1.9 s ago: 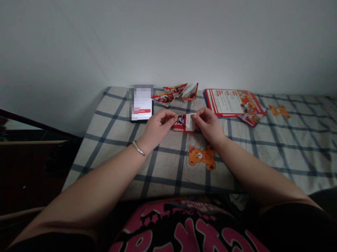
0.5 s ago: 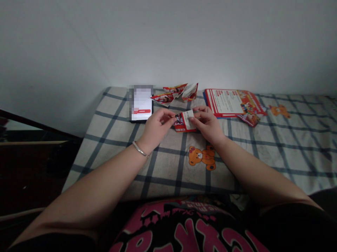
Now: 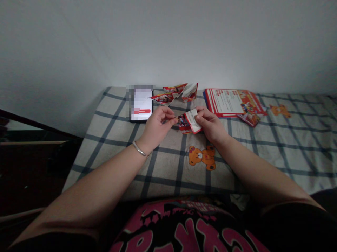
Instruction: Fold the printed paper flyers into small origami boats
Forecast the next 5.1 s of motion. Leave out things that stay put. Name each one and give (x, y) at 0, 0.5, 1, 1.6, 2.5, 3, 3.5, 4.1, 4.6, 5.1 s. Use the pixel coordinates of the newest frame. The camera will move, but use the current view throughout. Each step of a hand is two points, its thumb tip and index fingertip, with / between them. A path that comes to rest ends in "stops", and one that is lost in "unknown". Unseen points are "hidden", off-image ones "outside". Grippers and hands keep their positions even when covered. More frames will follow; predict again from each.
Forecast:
red and white folded paper flyer: (189, 122) (190, 121) (184, 118) (183, 123) (183, 127) (184, 125) (181, 128) stops
left hand: (176, 120)/(172, 115) (179, 122)/(179, 122) (172, 118)/(176, 118) (177, 120)/(179, 121) (182, 121)/(182, 124) (180, 123)/(179, 109) (177, 125)/(180, 118) (176, 129)/(175, 123) (174, 131)/(177, 125) (173, 130)/(176, 126)
right hand: (194, 117)/(195, 123) (193, 119)/(190, 122) (194, 115)/(197, 115) (187, 125)/(186, 125) (186, 125)/(186, 126) (190, 118)/(192, 118) (183, 129)/(181, 121) (181, 135)/(177, 130) (185, 138)/(177, 136) (186, 143)/(176, 146)

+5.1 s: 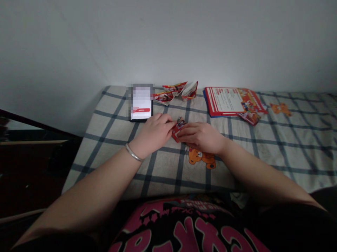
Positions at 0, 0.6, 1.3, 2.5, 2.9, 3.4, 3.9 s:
left hand: (173, 129)/(176, 125) (173, 129)/(175, 126) (176, 137)/(176, 126) (174, 131)/(172, 131) (175, 129)/(172, 131) stops
right hand: (186, 142)/(175, 145) (183, 140)/(177, 128) (185, 139)/(179, 128) (185, 131)/(179, 130) (186, 130)/(183, 130) (183, 131)/(189, 134) (185, 129)/(187, 135)

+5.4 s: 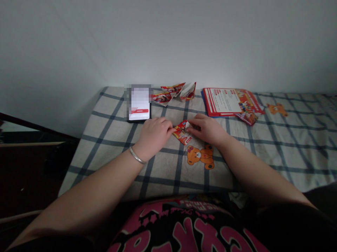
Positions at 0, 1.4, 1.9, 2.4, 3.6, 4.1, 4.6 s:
left hand: (174, 130)/(169, 130) (178, 129)/(183, 123) (176, 126)/(181, 123) (178, 126)/(181, 125) (172, 128)/(181, 123) (170, 128)/(181, 122) (178, 135)/(186, 131)

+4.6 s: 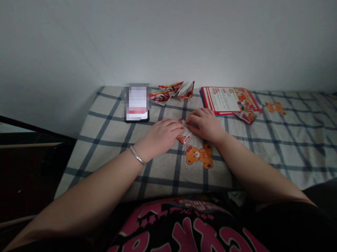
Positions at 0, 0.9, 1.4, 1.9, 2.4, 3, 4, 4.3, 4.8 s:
red and white folded paper flyer: (183, 133) (182, 131) (181, 131) (181, 136) (181, 133) (181, 128) (186, 127) (183, 128) (182, 134)
left hand: (177, 135)/(185, 131) (173, 132)/(171, 134) (177, 130)/(176, 123) (177, 129)/(178, 122) (180, 130)/(177, 129) (179, 127)/(177, 128) (176, 124)/(180, 122) (174, 122)/(176, 123) (175, 124)/(179, 121)
right hand: (187, 125)/(187, 124) (192, 128)/(189, 126) (184, 130)/(186, 125) (184, 129)/(185, 127) (181, 133)/(182, 134) (185, 125)/(190, 130) (188, 122)/(184, 117) (186, 128)/(181, 115) (183, 127)/(185, 129)

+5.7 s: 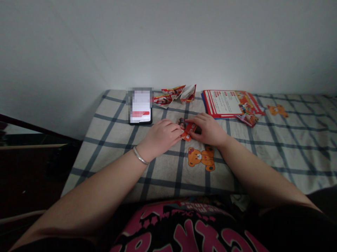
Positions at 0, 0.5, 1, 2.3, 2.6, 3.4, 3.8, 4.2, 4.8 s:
red and white folded paper flyer: (187, 131) (186, 130) (186, 130) (182, 125) (181, 125) (181, 126) (180, 126) (184, 126) (186, 126)
left hand: (180, 137)/(181, 134) (177, 136)/(175, 137) (178, 135)/(179, 131) (177, 127)/(172, 129) (177, 127)/(172, 128) (175, 127)/(173, 125) (171, 126)/(174, 124) (177, 130)/(184, 121) (181, 142)/(186, 126)
right hand: (188, 132)/(185, 123) (188, 141)/(186, 129) (188, 137)/(187, 134) (187, 126)/(189, 128) (187, 125)/(188, 126) (186, 128)/(186, 127) (185, 129)/(186, 129) (186, 129)/(186, 128) (192, 129)/(188, 130)

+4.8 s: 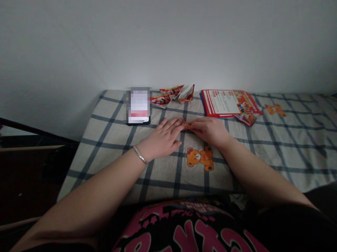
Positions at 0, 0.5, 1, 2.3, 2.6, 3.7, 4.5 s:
left hand: (180, 142)/(185, 126) (180, 139)/(184, 130) (179, 140)/(185, 129) (170, 138)/(172, 134) (170, 136)/(169, 136) (176, 125)/(178, 120) (178, 125)/(180, 120)
right hand: (190, 129)/(187, 130) (195, 130)/(190, 131) (197, 132)/(194, 132) (191, 131)/(190, 132) (189, 130)/(188, 130) (183, 130)/(180, 129) (184, 131)/(181, 129)

